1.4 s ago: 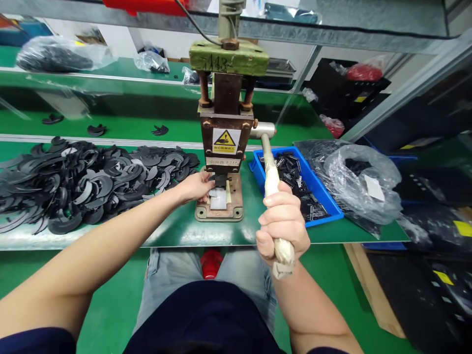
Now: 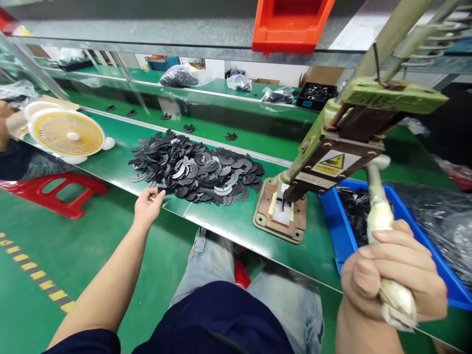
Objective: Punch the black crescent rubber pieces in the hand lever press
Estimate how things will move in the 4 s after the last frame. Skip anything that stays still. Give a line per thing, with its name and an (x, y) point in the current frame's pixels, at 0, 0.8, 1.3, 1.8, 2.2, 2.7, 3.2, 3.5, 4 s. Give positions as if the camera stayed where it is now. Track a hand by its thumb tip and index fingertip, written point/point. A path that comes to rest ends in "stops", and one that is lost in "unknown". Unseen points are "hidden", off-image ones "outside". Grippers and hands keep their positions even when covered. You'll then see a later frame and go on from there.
tape-wrapped press lever: (381, 218) (394, 224) (392, 226) (392, 224) (390, 224) (389, 221) outside outside outside
black crescent rubber piece: (283, 202) (283, 202) (283, 202) (283, 202) (283, 202) (283, 202) (283, 206) (283, 228) (298, 253)
black crescent rubber piece: (158, 194) (247, 215) (267, 192) (276, 192) (277, 195) (276, 195) (271, 203) (267, 221) (276, 241)
small black plastic clip: hidden hidden hidden hidden hidden hidden (290, 205) (294, 232) (317, 264)
left hand: (164, 191)/(158, 192) (253, 211)/(246, 211) (269, 197)/(259, 201) (280, 199)/(271, 200) (282, 201)/(272, 202) (281, 201)/(271, 203) (281, 203)/(270, 207) (278, 224)/(265, 226) (292, 245)/(273, 246)
right hand: (353, 261)/(364, 268) (363, 265)/(368, 273) (366, 266)/(367, 273) (368, 268)/(365, 272) (368, 268)/(366, 273) (370, 269)/(367, 274) outside (282, 235)/(286, 225) (283, 243)/(281, 242)

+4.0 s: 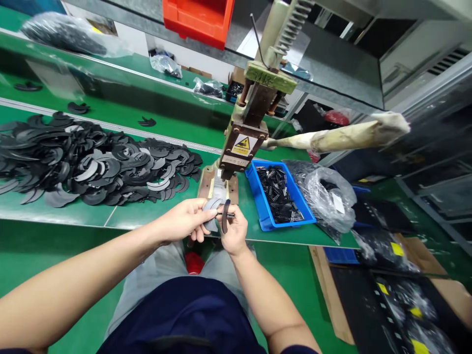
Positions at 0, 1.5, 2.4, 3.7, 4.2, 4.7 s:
tape-wrapped press lever: (336, 139) (336, 139) (336, 139) (336, 139) (334, 141) (274, 184)
black crescent rubber piece: (225, 215) (193, 135) (183, 131) stops
black crescent rubber piece: (211, 213) (193, 131) hidden hidden hidden hidden
small black plastic clip: (229, 214) (195, 130) (183, 127) stops
small black plastic clip: hidden hidden hidden (226, 232) (217, 183) (218, 183)
left hand: (222, 211)/(210, 218) (193, 136)/(191, 130) (199, 220)/(193, 227) (224, 230)/(218, 232) (215, 185)/(212, 185) (217, 185)/(220, 187)
right hand: (218, 213)/(217, 213) (269, 220)/(266, 216) unknown

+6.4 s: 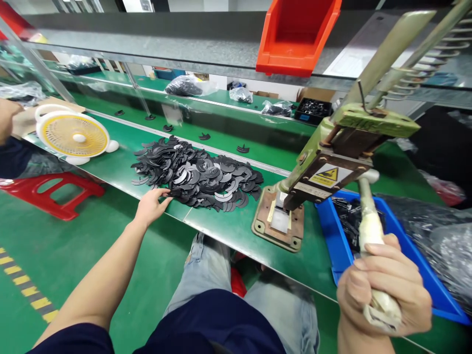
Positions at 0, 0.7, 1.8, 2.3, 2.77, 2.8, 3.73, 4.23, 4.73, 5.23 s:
tape-wrapped press lever: (371, 226) (375, 233) (376, 240) (376, 240) (375, 233) (372, 232) (375, 234) stops
black crescent rubber piece: (167, 195) (228, 213) (275, 207) (278, 203) (283, 213) stops
black crescent rubber piece: hidden hidden hidden hidden hidden hidden (158, 205) (267, 202) (274, 201) (275, 201)
left hand: (171, 198)/(170, 193) (228, 214)/(227, 211) (282, 207)/(269, 208) (284, 212)/(274, 208) (267, 217)/(269, 213) (257, 214)/(257, 210) (164, 203)/(164, 210) (271, 209)/(263, 210) (278, 208)/(269, 208) (282, 210)/(272, 209)
right hand: (348, 266)/(358, 280) (349, 270)/(359, 281) (352, 277)/(356, 282) (356, 280)/(356, 283) (347, 269)/(359, 282) (347, 269)/(359, 281) (357, 275)/(361, 282) (357, 276)/(361, 281) (359, 277)/(362, 285) (362, 279)/(364, 285)

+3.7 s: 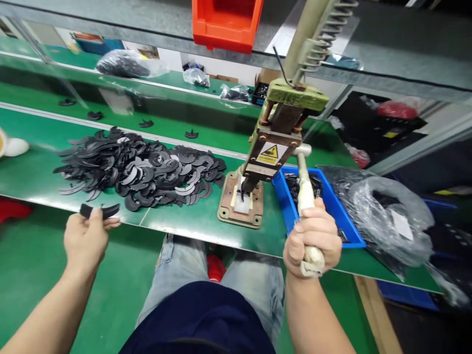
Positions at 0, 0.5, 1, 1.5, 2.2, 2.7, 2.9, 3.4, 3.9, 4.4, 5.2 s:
tape-wrapped press lever: (306, 197) (306, 199) (306, 198) (307, 198) (413, 152) stops
small black plastic clip: (243, 192) (243, 192) (243, 192) (243, 192) (241, 202) (250, 227) (253, 232) (251, 233) (249, 237) (220, 129) (235, 140)
black crescent rubber piece: (242, 193) (242, 193) (242, 193) (242, 193) (239, 201) (245, 226) (247, 230) (243, 232) (242, 234) (217, 132) (229, 143)
black crescent rubber piece: (100, 211) (228, 185) (235, 184) (236, 184) (227, 200) (232, 222) (234, 224) (231, 227) (231, 226) (213, 133) hidden
left hand: (108, 208)/(111, 216) (232, 192)/(226, 195) (239, 190)/(232, 191) (242, 191)/(235, 191) (236, 197)/(224, 203) (243, 221)/(229, 225) (247, 222)/(233, 227) (239, 218)/(228, 218) (239, 224)/(238, 223) (216, 138)/(215, 137) (217, 228)/(216, 233)
right hand: (293, 235)/(297, 239) (293, 235)/(297, 239) (294, 236)/(298, 241) (296, 237)/(300, 241) (273, 206)/(277, 196) (238, 224)/(240, 224) (241, 226)/(241, 227) (242, 232)/(241, 230) (246, 235)/(243, 226) (276, 248)/(271, 239) (304, 222)/(308, 217)

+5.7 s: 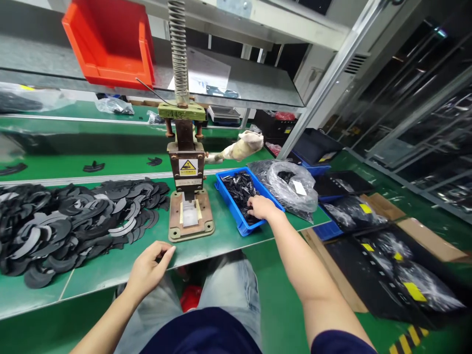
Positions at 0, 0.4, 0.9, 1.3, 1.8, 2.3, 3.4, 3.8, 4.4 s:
tape-wrapped press lever: (237, 149) (237, 149) (237, 149) (237, 149) (237, 149) (223, 191) (218, 186) (219, 188) (222, 189)
small black plastic clip: hidden (250, 196) (201, 250) (199, 253) (182, 205) (186, 205) hidden hidden hidden
black crescent rubber piece: hidden hidden hidden hidden hidden hidden (20, 283) (85, 261) (179, 198)
left hand: (174, 250)/(172, 255) (171, 249)/(170, 254) (195, 257)/(197, 247) (193, 262)/(196, 254) (174, 210)/(178, 208) (181, 208)/(187, 206) (43, 268)/(28, 275) (98, 241)/(92, 246) (188, 202)/(181, 204)
right hand: (247, 211)/(249, 204) (247, 198)/(249, 197) (211, 249)/(208, 243) (204, 255)/(199, 250) (237, 176)/(246, 147) (216, 218)/(223, 222) (215, 216)/(222, 220) (215, 218)/(222, 222) (217, 220)/(221, 222)

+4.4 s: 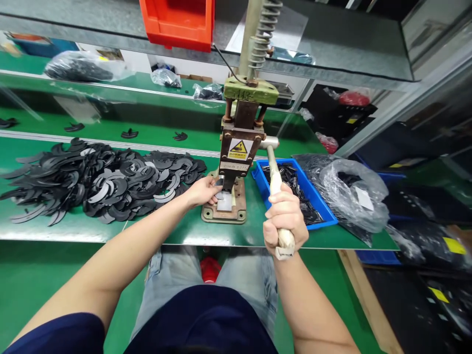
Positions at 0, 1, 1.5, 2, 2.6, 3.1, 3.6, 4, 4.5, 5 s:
tape-wrapped press lever: (277, 186) (279, 182) (274, 181) (274, 181) (272, 182) (275, 184) (275, 185) (275, 183) (343, 122) (339, 130)
small black plastic clip: hidden (222, 189) (222, 189) (222, 189) (222, 189) (222, 189) (222, 189) (222, 189) (224, 190) (221, 215)
black crescent rubber piece: (218, 183) (222, 190) (222, 190) (222, 190) (222, 190) (222, 190) (222, 190) (222, 190) (221, 191) (216, 211)
black crescent rubber piece: hidden hidden (99, 222) (88, 226) (69, 238) (204, 185) (215, 181) (216, 182) (212, 193) (201, 214)
left hand: (225, 188)/(217, 188) (206, 205)/(209, 199) (108, 224)/(106, 219) (92, 230)/(71, 236) (84, 236)/(75, 240) (211, 191)/(203, 193) (221, 186)/(214, 187) (223, 187)/(214, 188) (220, 185)/(210, 192) (210, 208)/(198, 214)
right hand: (264, 221)/(269, 225) (264, 218)/(270, 223) (264, 216)/(272, 222) (264, 217)/(272, 222) (265, 219)/(271, 224) (267, 220)/(270, 224) (267, 219)/(270, 224) (268, 220)/(271, 226) (320, 157)/(348, 119) (221, 219)/(219, 211)

